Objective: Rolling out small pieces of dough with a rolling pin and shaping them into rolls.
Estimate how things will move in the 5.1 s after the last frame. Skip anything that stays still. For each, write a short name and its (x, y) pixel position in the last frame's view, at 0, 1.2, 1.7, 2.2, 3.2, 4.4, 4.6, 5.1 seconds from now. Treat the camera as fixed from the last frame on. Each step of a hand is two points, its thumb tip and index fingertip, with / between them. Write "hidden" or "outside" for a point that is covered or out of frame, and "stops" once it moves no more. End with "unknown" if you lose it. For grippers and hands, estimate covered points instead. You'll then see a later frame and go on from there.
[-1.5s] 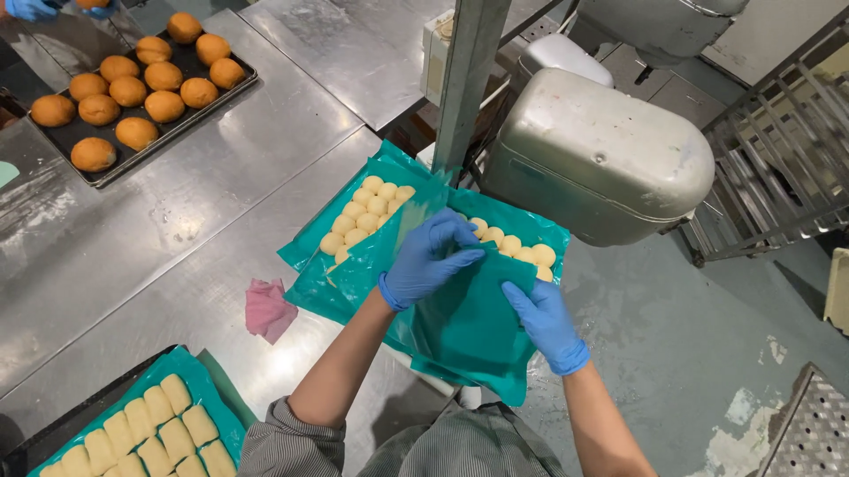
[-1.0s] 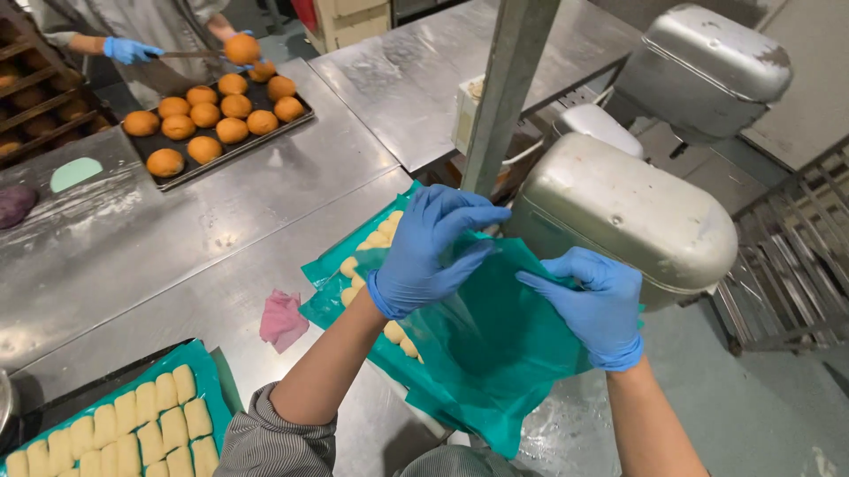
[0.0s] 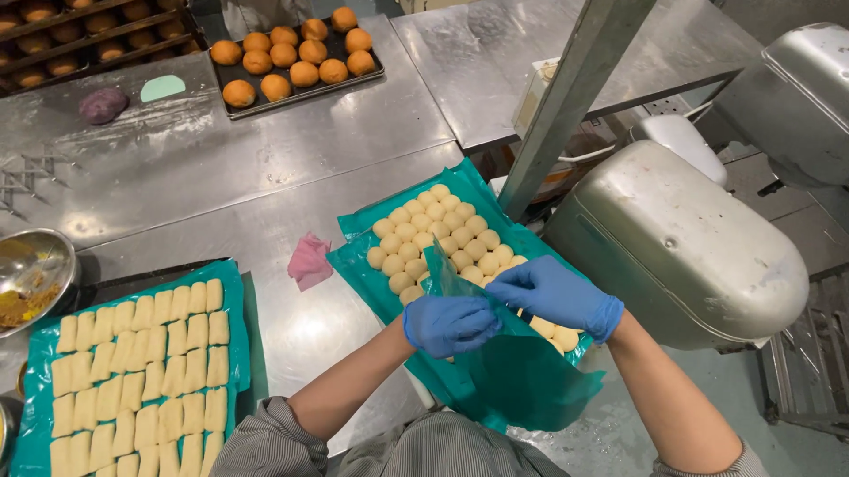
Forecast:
green plastic sheet: (517, 364) (467, 376) (457, 360) (424, 335) (228, 377) outside (170, 332) (139, 346)
left hand: (489, 334)/(494, 324) (442, 303)/(437, 316) (424, 318)/(423, 326) (360, 337)/(369, 336) (62, 398)/(82, 386) (148, 408)/(163, 383) (121, 370)/(135, 358) (10, 354)/(16, 361)
right hand: (492, 287)/(490, 294) (453, 303)/(452, 302) (430, 310)/(431, 320) (426, 292)/(433, 305) (567, 277)/(589, 263) (47, 298)/(34, 282) (65, 247)/(76, 254) (237, 267)/(238, 261)

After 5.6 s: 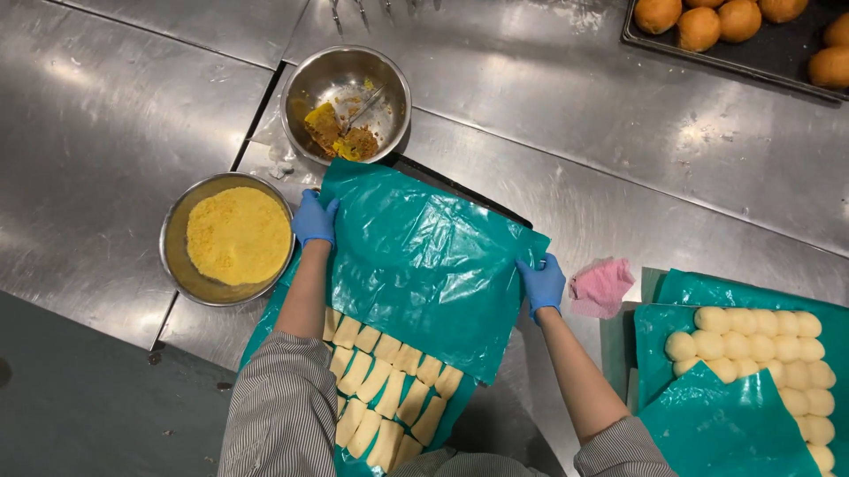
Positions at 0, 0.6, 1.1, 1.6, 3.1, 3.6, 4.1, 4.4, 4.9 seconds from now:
green plastic sheet: (723, 427) (723, 427) (723, 427) outside outside outside outside outside (383, 432)
left hand: (338, 200)/(315, 193) (443, 259)/(425, 230) (669, 420)/(661, 399) outside outside (681, 438)/(700, 411) (411, 455)/(422, 416) (227, 427)/(229, 385) (273, 348)/(257, 332)
right hand: (518, 261)/(535, 257) (578, 376)/(579, 361) outside outside outside unknown

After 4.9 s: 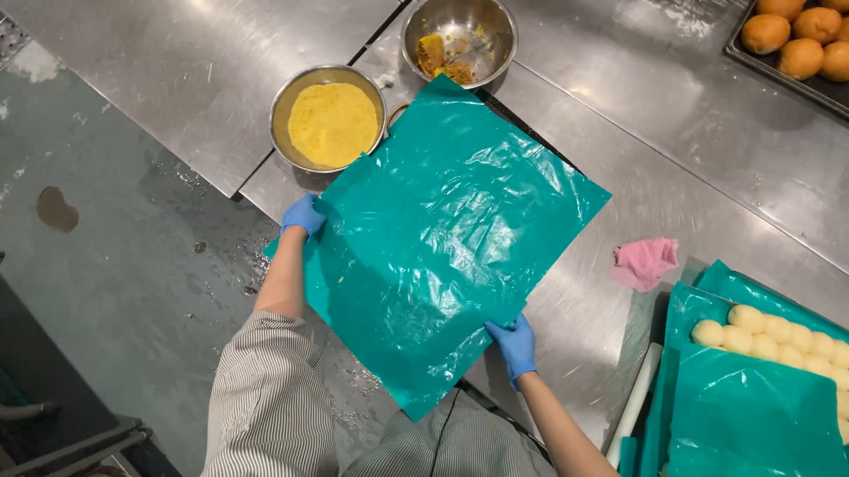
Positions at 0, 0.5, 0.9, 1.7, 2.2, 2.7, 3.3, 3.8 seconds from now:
green plastic sheet: (405, 298) (420, 265) stops
green plastic sheet: (753, 417) (753, 417) (753, 417) outside outside outside (788, 403) (788, 403)
small round dough ball: hidden hidden hidden outside outside outside outside (540, 353)
left hand: (324, 210)/(313, 194) (451, 216)/(434, 179) (655, 404)/(658, 376) (842, 354)/(836, 340) outside (824, 253)/(799, 251) (673, 303)/(665, 276) (565, 366)/(566, 349)
right hand: (486, 321)/(496, 310) (556, 374)/(575, 356) outside outside (836, 457)/(837, 451) outside outside (587, 385)/(620, 367)

